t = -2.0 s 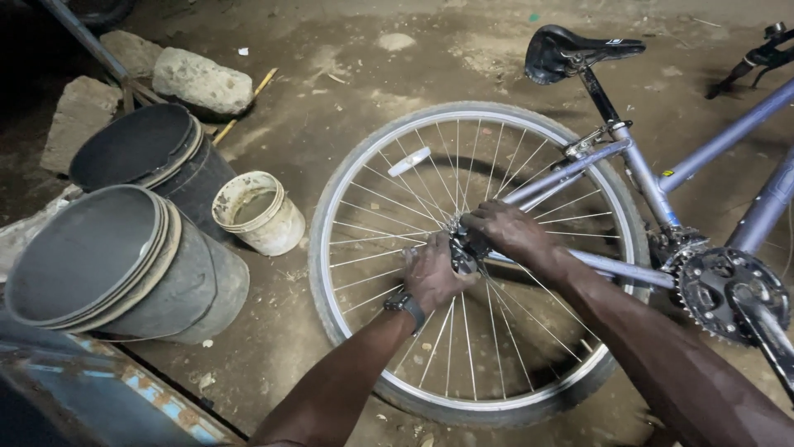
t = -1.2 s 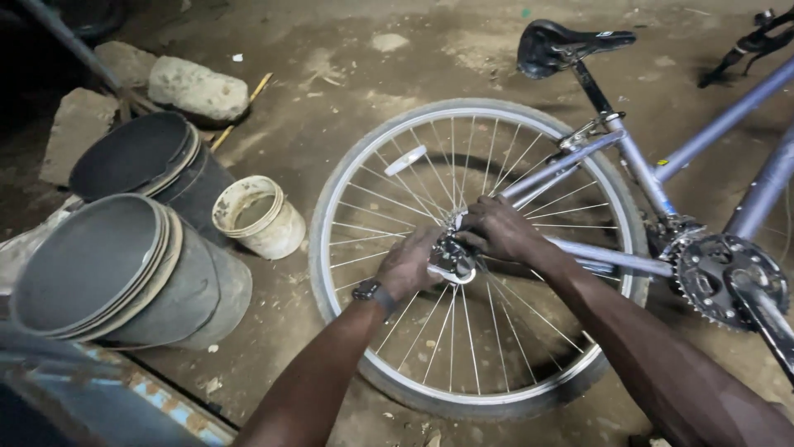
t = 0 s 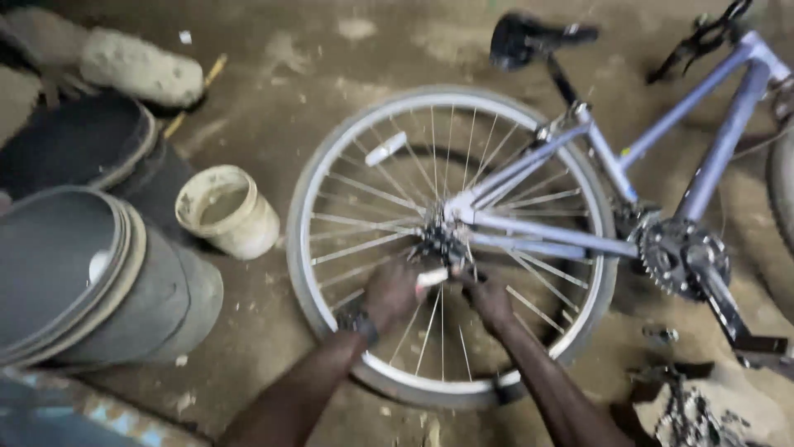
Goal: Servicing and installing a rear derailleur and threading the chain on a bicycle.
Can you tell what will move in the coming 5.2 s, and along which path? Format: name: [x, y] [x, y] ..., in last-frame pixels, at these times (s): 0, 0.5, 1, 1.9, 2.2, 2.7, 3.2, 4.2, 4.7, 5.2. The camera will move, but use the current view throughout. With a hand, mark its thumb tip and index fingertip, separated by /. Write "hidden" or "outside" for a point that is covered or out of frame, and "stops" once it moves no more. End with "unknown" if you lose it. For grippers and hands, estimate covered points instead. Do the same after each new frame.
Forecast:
left hand: [422, 284]/[413, 271] [438, 289]/[426, 286] [423, 228]/[425, 236] [414, 230]/[417, 226] [419, 229]/[416, 229] [463, 263]/[427, 238] [459, 261]/[424, 237] [452, 267]/[422, 242] [459, 265]/[422, 240] [461, 262]/[422, 237]
right hand: [451, 268]/[457, 275] [441, 282]/[458, 262] [440, 286]/[455, 261] [432, 289]/[454, 262] [431, 293]/[449, 270] [427, 297]/[449, 274] [425, 297]/[441, 294] [439, 288]/[438, 307] [440, 285]/[436, 304] [442, 281]/[444, 298]

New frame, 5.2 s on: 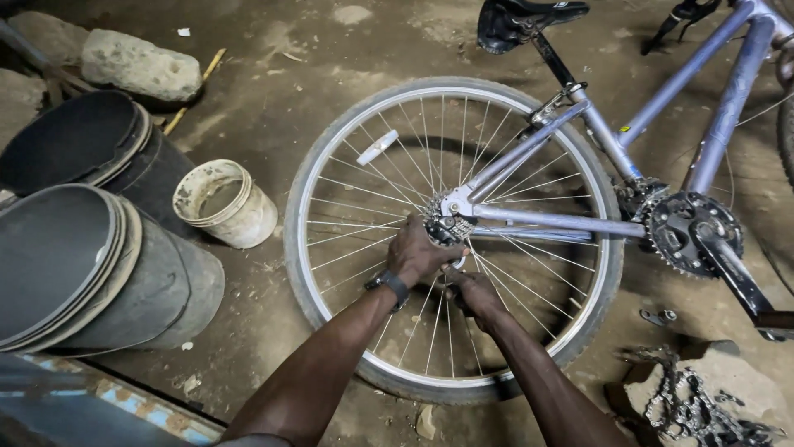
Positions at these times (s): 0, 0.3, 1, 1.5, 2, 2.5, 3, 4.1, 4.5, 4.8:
left hand: [463, 251]/[423, 228] [451, 255]/[415, 222] [459, 251]/[416, 228] [452, 253]/[416, 227] [399, 216]/[396, 222] [399, 253]/[409, 244] [412, 291]/[421, 283] stops
right hand: [445, 271]/[448, 288] [445, 278]/[449, 291] [448, 271]/[445, 282] [447, 279]/[448, 289] [450, 274]/[449, 274] [453, 266]/[463, 251] [462, 257]/[462, 246] [466, 259]/[469, 254] [462, 259]/[468, 258] [462, 258]/[466, 250]

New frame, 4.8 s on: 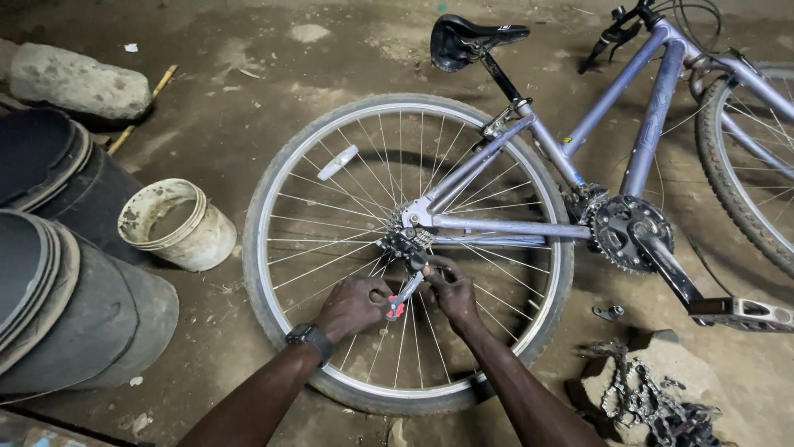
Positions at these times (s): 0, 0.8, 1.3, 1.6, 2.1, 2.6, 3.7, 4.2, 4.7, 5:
left hand: [377, 301]/[390, 298] [381, 300]/[391, 299] [383, 300]/[391, 298] [383, 303]/[389, 293] [385, 304]/[390, 295] [384, 303]/[390, 296] [393, 310]/[387, 284] [390, 315]/[388, 277] [393, 310]/[388, 271] [381, 304]/[389, 273]
right hand: [425, 270]/[429, 262] [427, 271]/[429, 265] [427, 271]/[433, 266] [425, 271]/[433, 265] [426, 274]/[434, 269] [436, 281]/[432, 264] [421, 325]/[411, 311] [421, 328]/[413, 319] [421, 329]/[410, 322] [427, 313]/[421, 303]

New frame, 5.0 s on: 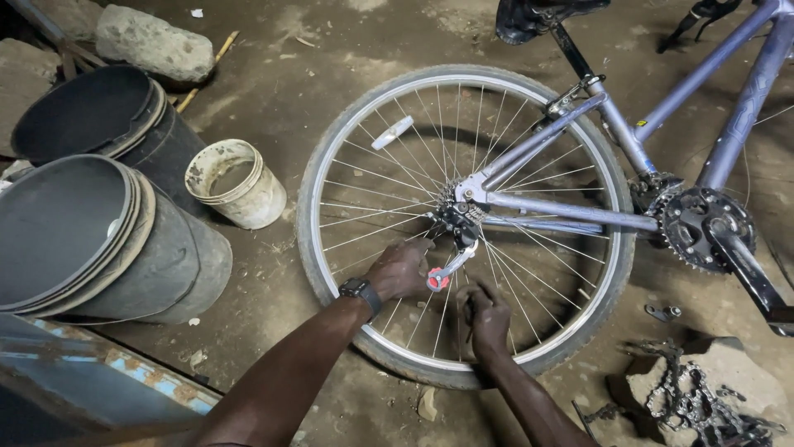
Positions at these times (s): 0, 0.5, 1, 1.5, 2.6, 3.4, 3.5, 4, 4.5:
black rear derailleur with red pulley: [458, 236] [457, 235] [450, 234] [441, 232] [426, 231] [444, 226] stops
thin metal hex key: [470, 330] [470, 314] [464, 320] [476, 306] hidden hidden hidden hidden hidden
left hand: [425, 279]/[434, 248] [431, 278]/[434, 266] [430, 275]/[420, 268] [416, 247]/[418, 223] [398, 243]/[388, 207] [556, 305]/[555, 289] [560, 301]/[559, 289] [594, 309]/[586, 309] [607, 318]/[599, 325]
right hand: [471, 292]/[464, 282] [476, 280]/[469, 266] [479, 289]/[472, 268] [484, 283]/[474, 264] [346, 340]/[335, 318] [680, 325]/[675, 323] [666, 317]/[665, 311] [638, 299]/[641, 301] [667, 313]/[659, 303]

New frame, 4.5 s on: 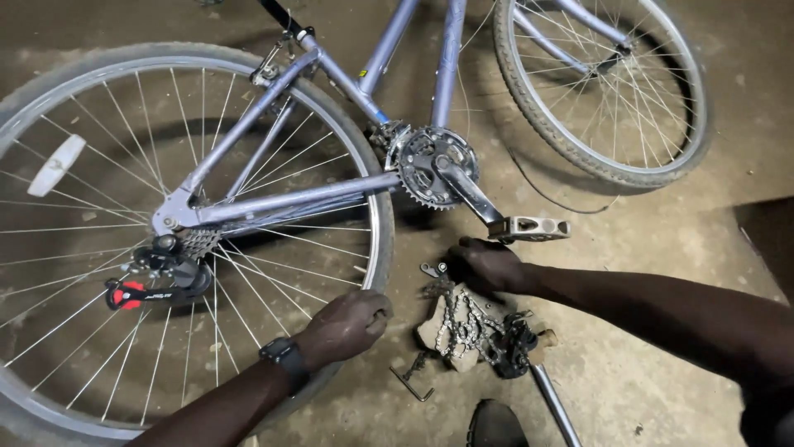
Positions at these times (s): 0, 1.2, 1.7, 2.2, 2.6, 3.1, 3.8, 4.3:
bicycle chain: [465, 323] [450, 321] [388, 285] [343, 187] [332, 247] [338, 195] [234, 203] [315, 225]
left hand: [384, 315]/[382, 322] [382, 327]/[385, 317] [380, 283]/[379, 279] [316, 241]/[322, 201] [290, 207]/[284, 184] [298, 187]/[295, 174] [89, 208]/[98, 189] [318, 250]/[327, 211]
right hand: [460, 274]/[455, 265] [486, 314]/[475, 305] [395, 230]/[396, 229] [376, 135]/[380, 134] [366, 244]/[362, 243] [366, 225]/[369, 225] [409, 202]/[415, 222] [340, 220]/[335, 234]

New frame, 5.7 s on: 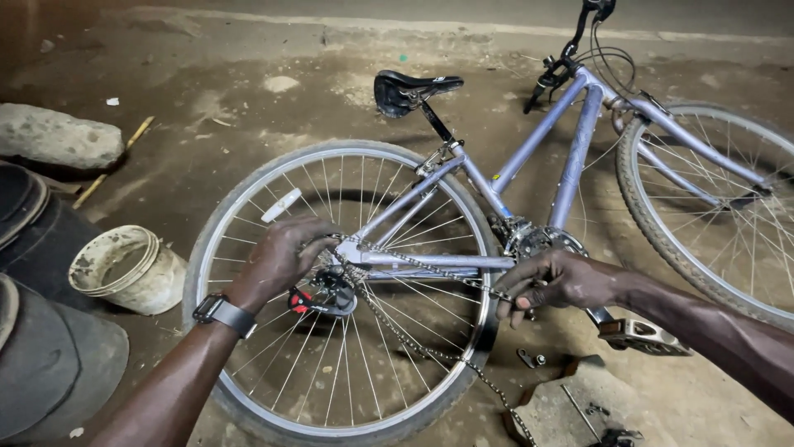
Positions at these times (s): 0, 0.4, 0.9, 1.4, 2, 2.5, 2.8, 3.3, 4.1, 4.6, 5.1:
bicycle chain: [409, 263] [409, 260] [409, 257] [409, 261] [444, 281] [432, 341] [431, 330] [442, 325] [458, 323] [473, 319] [476, 324]
left hand: [328, 243]/[336, 232] [323, 238]/[330, 227] [317, 230]/[326, 219] [337, 231]/[343, 219] [418, 298]/[421, 288] [386, 359]/[390, 366] [388, 351]/[396, 347] [394, 340]/[396, 346] [427, 358]/[440, 339] [447, 348]/[461, 334] [452, 344]/[467, 324]
right hand: [520, 300]/[497, 296] [517, 302]/[501, 300] [526, 311]/[497, 298] [526, 314]/[499, 300] [484, 289]/[481, 287] [502, 326]/[516, 312] [502, 322]/[510, 312] [509, 319]/[515, 307] [517, 304]/[521, 297] [511, 306]/[510, 296] [501, 323]/[481, 312]

